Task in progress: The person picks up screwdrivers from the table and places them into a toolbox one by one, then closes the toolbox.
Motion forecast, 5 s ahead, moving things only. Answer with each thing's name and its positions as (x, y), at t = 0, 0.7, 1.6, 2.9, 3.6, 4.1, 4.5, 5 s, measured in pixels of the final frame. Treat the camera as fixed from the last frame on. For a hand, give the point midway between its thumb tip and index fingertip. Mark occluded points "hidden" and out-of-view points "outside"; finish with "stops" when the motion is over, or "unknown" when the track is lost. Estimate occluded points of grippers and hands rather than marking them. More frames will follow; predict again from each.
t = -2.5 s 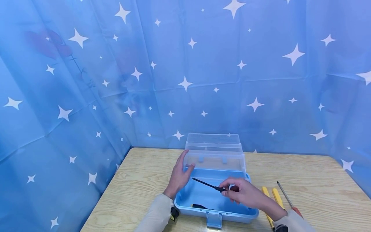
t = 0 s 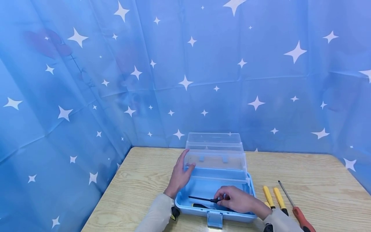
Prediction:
right hand: (220, 202) (221, 201) (221, 199) (224, 198) (237, 196) (247, 193) (256, 191) (270, 190)

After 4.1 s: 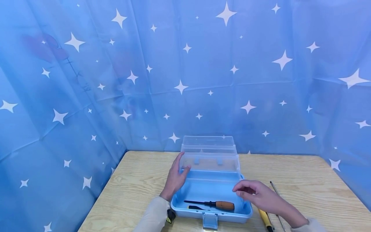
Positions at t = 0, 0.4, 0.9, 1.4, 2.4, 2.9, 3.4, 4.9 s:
right hand: (241, 193) (249, 190) (262, 189) (273, 187) (290, 189) (293, 191) (294, 196) (290, 207)

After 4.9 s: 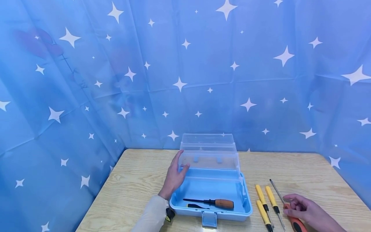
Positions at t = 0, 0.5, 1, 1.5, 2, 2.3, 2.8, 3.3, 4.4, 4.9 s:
red and black handled screwdriver: (285, 204) (285, 204) (285, 204) (285, 202) (286, 201) (288, 198) (289, 196) (290, 195) (285, 185) (279, 182)
right hand: (290, 206) (289, 206) (288, 205) (288, 202) (290, 199) (292, 197) (293, 195) (293, 194) (289, 185) (283, 181)

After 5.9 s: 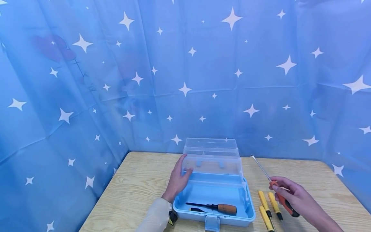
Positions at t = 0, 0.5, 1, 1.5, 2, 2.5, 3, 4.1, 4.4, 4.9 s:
red and black handled screwdriver: (272, 182) (266, 181) (260, 180) (255, 180) (248, 180) (241, 180) (234, 181) (221, 189) (218, 193) (215, 199)
right hand: (276, 183) (270, 181) (265, 181) (258, 180) (252, 180) (245, 181) (237, 182) (225, 191) (222, 194) (220, 201)

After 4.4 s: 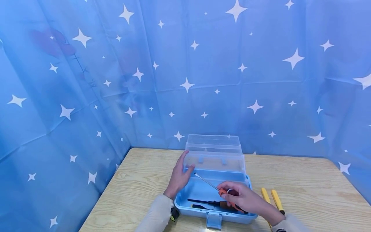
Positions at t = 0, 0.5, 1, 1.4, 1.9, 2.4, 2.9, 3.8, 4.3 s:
red and black handled screwdriver: (220, 191) (217, 196) (217, 196) (217, 196) (217, 198) (217, 200) (218, 202) (215, 208) (215, 208)
right hand: (224, 192) (222, 199) (220, 198) (221, 198) (221, 199) (221, 201) (221, 204) (222, 198) (224, 197)

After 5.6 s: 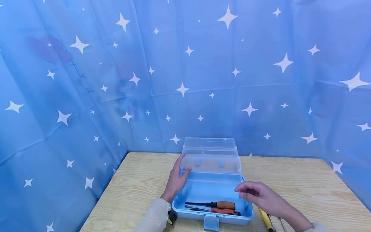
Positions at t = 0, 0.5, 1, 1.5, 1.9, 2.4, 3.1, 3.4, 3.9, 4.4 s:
yellow-handled screwdriver: (278, 217) (278, 217) (278, 217) (278, 217) (278, 217) (278, 217) (278, 217) (277, 208) stops
right hand: (243, 193) (256, 188) (270, 185) (277, 184) (278, 186) (279, 189) (276, 192) (274, 194) stops

